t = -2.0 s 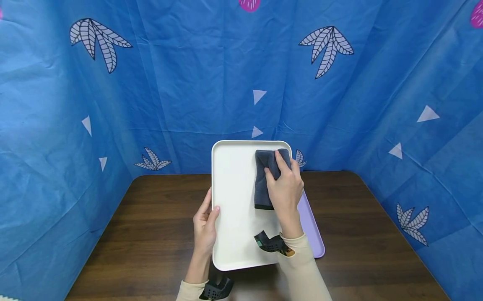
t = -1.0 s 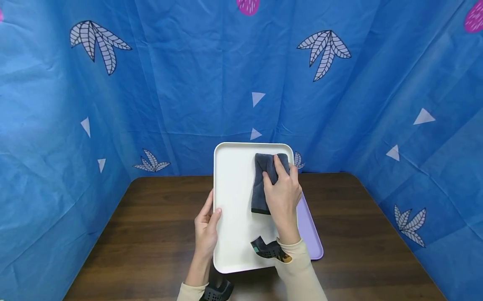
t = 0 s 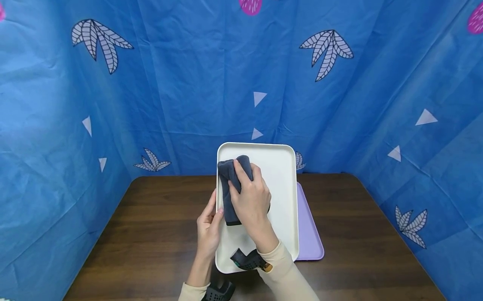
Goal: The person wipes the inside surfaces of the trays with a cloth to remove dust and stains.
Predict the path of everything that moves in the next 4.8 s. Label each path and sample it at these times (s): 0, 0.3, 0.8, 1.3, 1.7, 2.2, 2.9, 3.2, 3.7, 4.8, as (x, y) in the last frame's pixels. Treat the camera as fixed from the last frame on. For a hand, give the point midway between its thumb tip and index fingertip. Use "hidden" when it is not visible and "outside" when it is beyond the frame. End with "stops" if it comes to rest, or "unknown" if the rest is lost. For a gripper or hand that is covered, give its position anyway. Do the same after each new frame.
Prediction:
dark gray folded cloth: (237, 189) (237, 189) (241, 189) (252, 188) (269, 188) (274, 189) (259, 192) (250, 193) (236, 197) (245, 197)
right hand: (231, 171) (231, 171) (235, 171) (249, 170) (268, 169) (275, 170) (258, 173) (247, 174) (230, 179) (240, 179)

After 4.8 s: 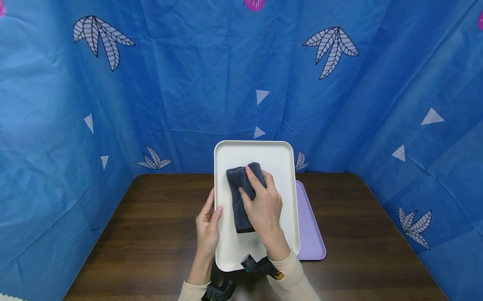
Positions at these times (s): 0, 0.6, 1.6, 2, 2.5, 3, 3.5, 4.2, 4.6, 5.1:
dark gray folded cloth: (247, 196) (276, 194) (273, 195) (264, 196) (239, 202) (237, 201) (239, 200) (262, 199) (277, 199) (278, 199)
right hand: (242, 178) (274, 175) (273, 176) (261, 177) (235, 182) (231, 183) (234, 182) (260, 179) (276, 179) (277, 180)

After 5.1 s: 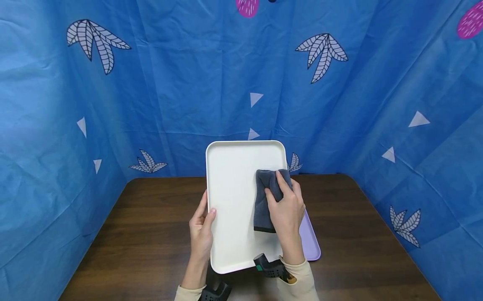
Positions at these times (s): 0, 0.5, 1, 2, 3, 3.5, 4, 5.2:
dark gray folded cloth: (272, 200) (270, 200) (268, 200) (242, 205) (247, 210) (270, 207) (273, 207) (238, 214)
right hand: (272, 181) (271, 180) (268, 180) (237, 186) (243, 192) (268, 188) (273, 188) (233, 196)

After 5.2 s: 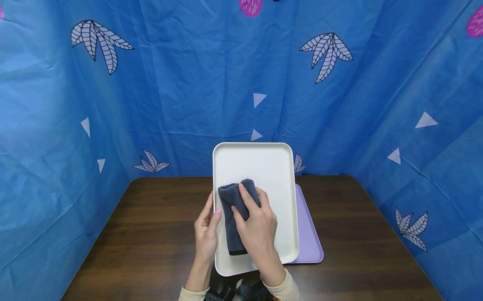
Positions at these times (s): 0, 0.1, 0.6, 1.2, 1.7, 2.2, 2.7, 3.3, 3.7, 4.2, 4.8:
dark gray folded cloth: (240, 216) (237, 216) (238, 216) (250, 215) (266, 213) (277, 213) (275, 213) (258, 218) (246, 221) (237, 224) (250, 222)
right hand: (235, 197) (232, 198) (234, 199) (246, 197) (264, 194) (276, 194) (275, 195) (255, 199) (242, 203) (230, 207) (246, 204)

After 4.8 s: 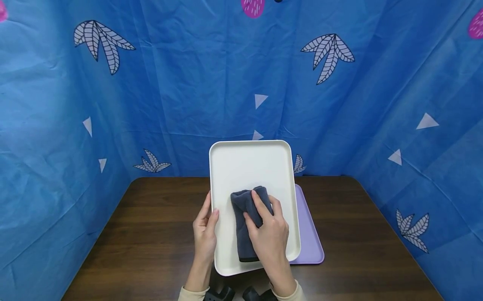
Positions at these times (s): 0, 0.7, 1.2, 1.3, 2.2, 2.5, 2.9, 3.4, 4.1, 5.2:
dark gray folded cloth: (251, 222) (277, 220) (279, 221) (279, 221) (256, 224) (245, 225) (237, 227) (242, 226) (269, 224) (276, 224)
right hand: (247, 204) (276, 201) (278, 202) (278, 202) (253, 205) (240, 207) (230, 210) (237, 210) (267, 205) (274, 205)

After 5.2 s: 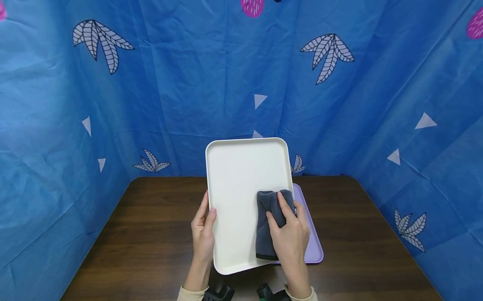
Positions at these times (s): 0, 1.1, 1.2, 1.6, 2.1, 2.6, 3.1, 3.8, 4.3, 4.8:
dark gray folded cloth: (275, 224) (242, 228) (239, 229) (235, 231) (237, 231) (255, 229) (278, 228) (280, 228) (269, 231) (252, 232)
right hand: (273, 205) (236, 210) (233, 211) (226, 214) (230, 214) (251, 210) (276, 208) (278, 208) (266, 210) (247, 214)

